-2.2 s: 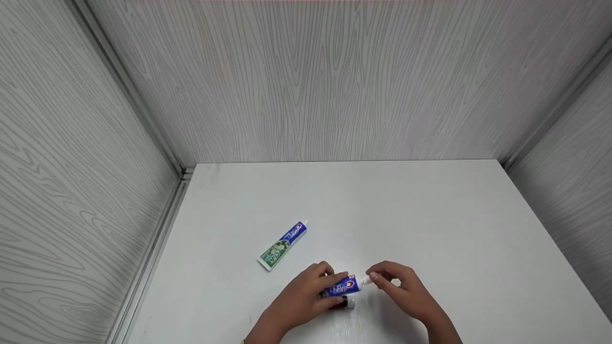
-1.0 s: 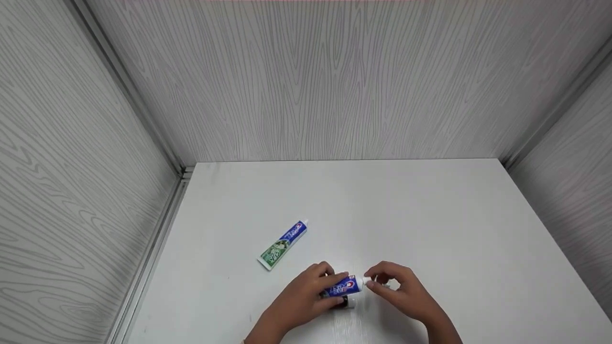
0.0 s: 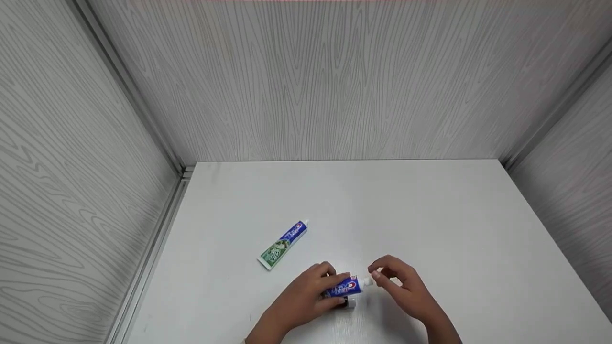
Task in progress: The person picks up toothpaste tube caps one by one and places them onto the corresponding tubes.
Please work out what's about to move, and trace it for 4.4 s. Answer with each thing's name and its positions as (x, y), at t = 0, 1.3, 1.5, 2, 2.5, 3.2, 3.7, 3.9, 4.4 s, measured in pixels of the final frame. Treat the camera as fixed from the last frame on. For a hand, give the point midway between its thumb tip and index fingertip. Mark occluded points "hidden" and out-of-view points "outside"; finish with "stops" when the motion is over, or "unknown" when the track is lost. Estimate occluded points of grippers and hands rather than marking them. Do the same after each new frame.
right hand: (366, 267) (364, 275) (365, 275) (365, 274) (364, 280) (364, 278) (366, 276) (366, 274) (364, 282)

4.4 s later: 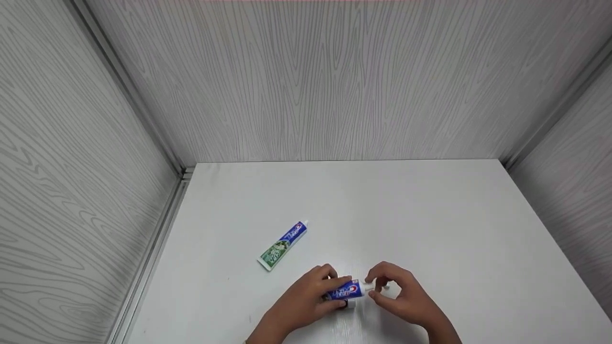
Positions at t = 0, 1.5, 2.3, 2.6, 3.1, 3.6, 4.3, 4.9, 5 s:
blue and dark green toothpaste tube: (338, 291) (338, 291) (338, 290) (336, 289) (336, 289) (335, 287) (331, 287) (326, 284) (324, 283)
small white toothpaste cap: (369, 287) (367, 285) (366, 283) (365, 282) (365, 282) (363, 282) (358, 283) (348, 281) (347, 279)
left hand: (346, 286) (344, 287) (344, 283) (344, 282) (343, 283) (341, 282) (336, 281) (327, 278) (326, 277)
right hand: (364, 283) (361, 281) (360, 278) (359, 277) (358, 278) (361, 273) (363, 270) (371, 267) (374, 267)

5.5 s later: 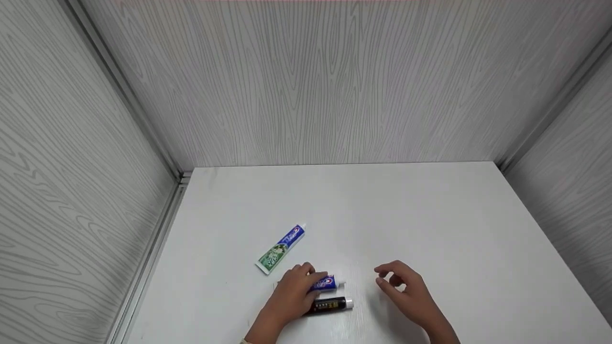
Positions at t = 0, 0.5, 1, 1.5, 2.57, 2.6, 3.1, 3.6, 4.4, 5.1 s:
blue and bright green toothpaste tube: (280, 248) (280, 248) (280, 248) (280, 248) (291, 240) (291, 240) (292, 239) (292, 239) (293, 243) (294, 246)
left hand: (319, 277) (319, 276) (316, 271) (309, 262) (291, 241) (291, 241) (290, 236) (287, 236) (287, 239) (291, 242)
right hand: (371, 271) (373, 271) (376, 274) (380, 277) (386, 277) (386, 277) (383, 277) (377, 280) (378, 275) (379, 269)

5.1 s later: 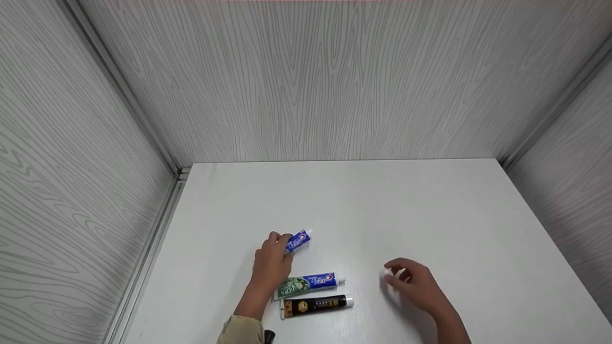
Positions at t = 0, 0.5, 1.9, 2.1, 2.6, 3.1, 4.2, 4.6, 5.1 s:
blue and bright green toothpaste tube: (295, 244) (305, 253) (325, 274) (327, 275) (330, 278) stops
small white toothpaste cap: (388, 272) (386, 274) (372, 271) (369, 272) (365, 273) (363, 276) stops
left hand: (291, 239) (303, 248) (325, 268) (327, 270) (331, 273) stops
right hand: (380, 267) (382, 271) (366, 268) (364, 268) (362, 269) (358, 271) (358, 268) (363, 262) (363, 274)

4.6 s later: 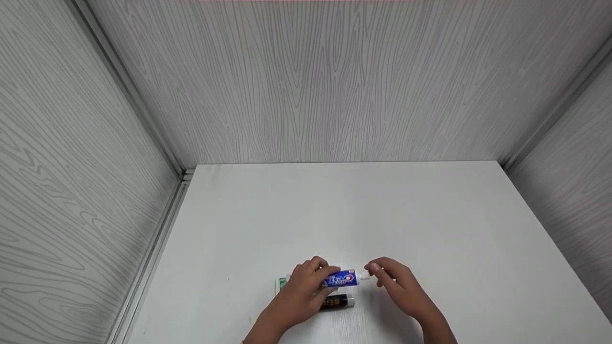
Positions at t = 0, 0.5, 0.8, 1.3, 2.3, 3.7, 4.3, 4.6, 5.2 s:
right hand: (364, 262) (364, 274) (361, 275) (360, 272) (367, 266) (361, 275) (364, 272) (363, 274) (361, 277)

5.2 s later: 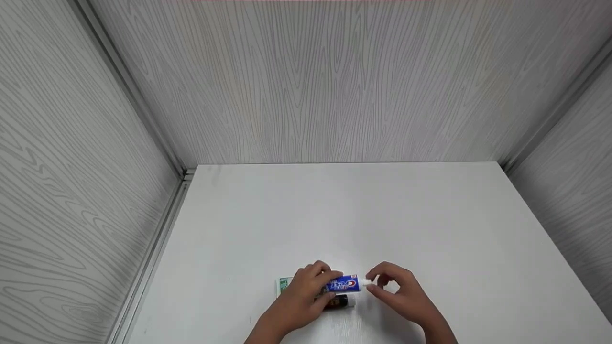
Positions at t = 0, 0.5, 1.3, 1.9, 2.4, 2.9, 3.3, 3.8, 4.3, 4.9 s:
blue and bright green toothpaste tube: (337, 285) (336, 284) (337, 285) (336, 285) (336, 284) (336, 282) (332, 280) (321, 270) (308, 262) (299, 261)
small white toothpaste cap: (368, 282) (367, 281) (367, 282) (367, 281) (367, 281) (367, 278) (363, 276) (349, 266) (333, 257) (324, 258)
left hand: (338, 279) (337, 280) (338, 280) (338, 280) (337, 278) (337, 277) (333, 275) (320, 265) (306, 257) (298, 256)

